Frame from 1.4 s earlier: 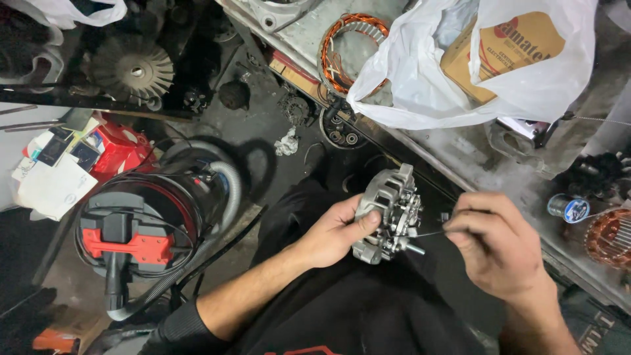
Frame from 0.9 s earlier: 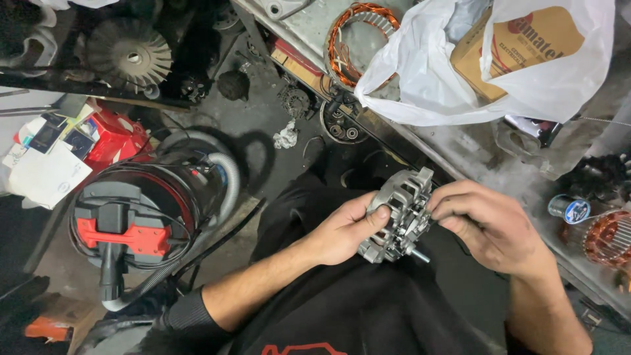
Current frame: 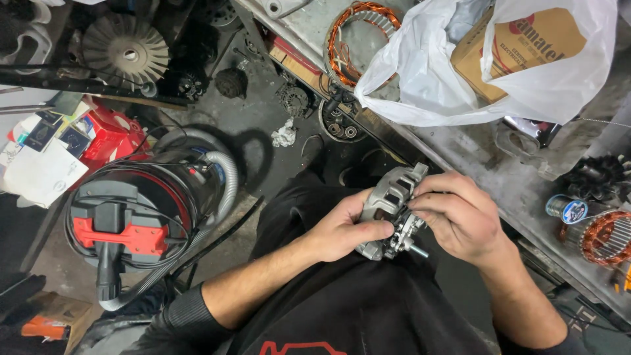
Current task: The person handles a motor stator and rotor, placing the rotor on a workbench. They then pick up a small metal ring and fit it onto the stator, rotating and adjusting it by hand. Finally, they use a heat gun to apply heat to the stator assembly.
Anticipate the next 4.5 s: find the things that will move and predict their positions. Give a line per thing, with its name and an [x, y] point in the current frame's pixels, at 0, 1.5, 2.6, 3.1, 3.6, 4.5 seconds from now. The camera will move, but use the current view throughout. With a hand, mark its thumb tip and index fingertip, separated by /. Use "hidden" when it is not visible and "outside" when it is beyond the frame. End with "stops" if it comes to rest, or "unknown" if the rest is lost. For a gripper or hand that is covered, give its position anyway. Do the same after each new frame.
left hand: [390, 230]/[401, 208] [399, 191]/[394, 179] [395, 193]/[388, 197] [393, 197]/[385, 201] [394, 209]/[389, 204] [384, 204]/[383, 206]
right hand: [412, 209]/[417, 202] [420, 186]/[419, 177] [427, 192]/[420, 181] [431, 200]/[425, 187] [435, 205]/[428, 187] [431, 206]/[420, 190]

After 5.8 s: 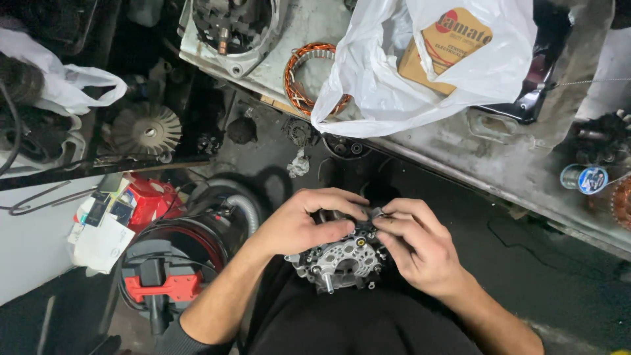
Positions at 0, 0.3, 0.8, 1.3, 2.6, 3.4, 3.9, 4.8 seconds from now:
silver alternator housing with rectifier: [340, 252] [340, 253] [343, 245] [342, 250] [508, 230] [496, 232] [484, 237] [480, 249]
left hand: [350, 232]/[363, 220] [347, 229]/[359, 217] [349, 217]/[361, 209] [345, 220]/[358, 211] [516, 196]/[519, 187] [485, 196]/[499, 187] [481, 201]/[493, 195] [501, 213]/[494, 206]
right hand: [380, 234]/[379, 222] [380, 233]/[382, 223] [383, 229]/[377, 213] [381, 230]/[377, 216] [556, 215]/[555, 199] [538, 202]/[525, 174] [521, 201]/[502, 193] [517, 226]/[510, 212]

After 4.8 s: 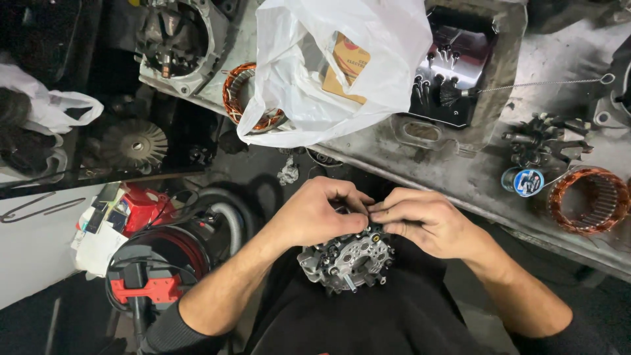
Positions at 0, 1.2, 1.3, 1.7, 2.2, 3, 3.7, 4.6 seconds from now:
silver alternator housing with rectifier: [349, 252] [345, 250] [346, 249] [351, 244] [353, 249] [353, 242] stops
left hand: [364, 219]/[363, 212] [332, 225]/[350, 204] [327, 231]/[348, 204] [326, 232]/[345, 203] [337, 244]/[352, 213] [326, 255]/[343, 210] [323, 252]/[346, 209] [327, 239]/[340, 212]
right hand: [386, 229]/[377, 217] [377, 224]/[364, 212] [380, 225]/[367, 213] [378, 222]/[371, 210] [357, 232]/[354, 221] [354, 221]/[361, 224] [354, 219]/[360, 222] [355, 229]/[366, 227]

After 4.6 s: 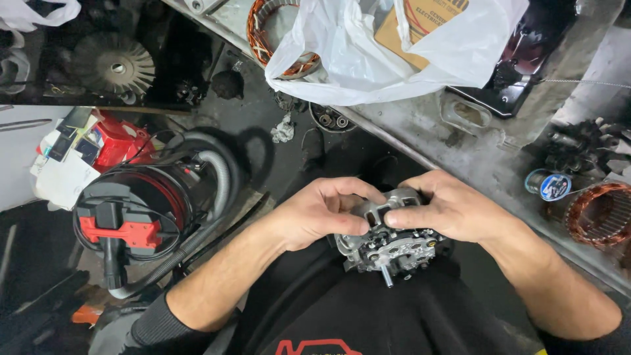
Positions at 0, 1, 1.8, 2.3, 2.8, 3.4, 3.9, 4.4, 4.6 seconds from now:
silver alternator housing with rectifier: [391, 235] [396, 237] [393, 233] [396, 236] [410, 229] [411, 238] [464, 237] [489, 208] [501, 218]
left hand: [364, 229]/[382, 202] [373, 229]/[374, 212] [383, 221]/[381, 198] [385, 223]/[383, 203] [401, 221]/[406, 193] [405, 215]/[406, 198] [450, 191]/[460, 180] [487, 166]/[492, 158] [497, 181]/[501, 172]
right hand: [391, 222]/[399, 221] [401, 208]/[393, 211] [405, 224]/[394, 196] [409, 234]/[397, 198] [427, 239]/[425, 193] [417, 241]/[422, 199] [522, 224]/[521, 197] outside outside

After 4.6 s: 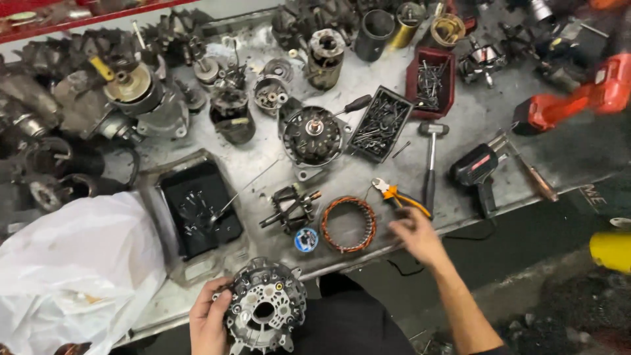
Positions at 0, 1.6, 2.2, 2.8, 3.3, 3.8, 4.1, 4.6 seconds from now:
silver alternator housing with rectifier: [263, 307] hidden [363, 234] [363, 224] [376, 231] [387, 232] [385, 237] [383, 237]
copper-wound stator ring: [348, 224] [473, 95] [465, 106] stops
black soldering gun: [476, 171] [476, 171] [481, 158] [497, 187] [517, 237] [519, 238] [525, 241] [519, 239]
right hand: [396, 224]/[399, 214] [471, 105]/[461, 108] [476, 190]/[503, 167] [491, 209]/[510, 185] [525, 270]/[492, 253] [529, 274]/[491, 243] [533, 277]/[493, 245] [527, 275]/[490, 245]

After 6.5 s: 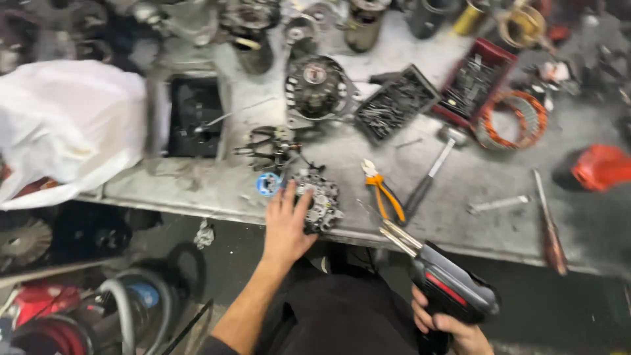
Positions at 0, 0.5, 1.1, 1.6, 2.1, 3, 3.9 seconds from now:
silver alternator housing with rectifier: [314, 202] [295, 232] [208, 226] [203, 217] stops
black soldering gun: [453, 286] [410, 278] [363, 270] [311, 276] [305, 273] stops
left hand: [315, 238]/[307, 190] [294, 267]/[286, 239] [218, 257]/[202, 232] [218, 247]/[194, 223] [209, 248]/[188, 222] stops

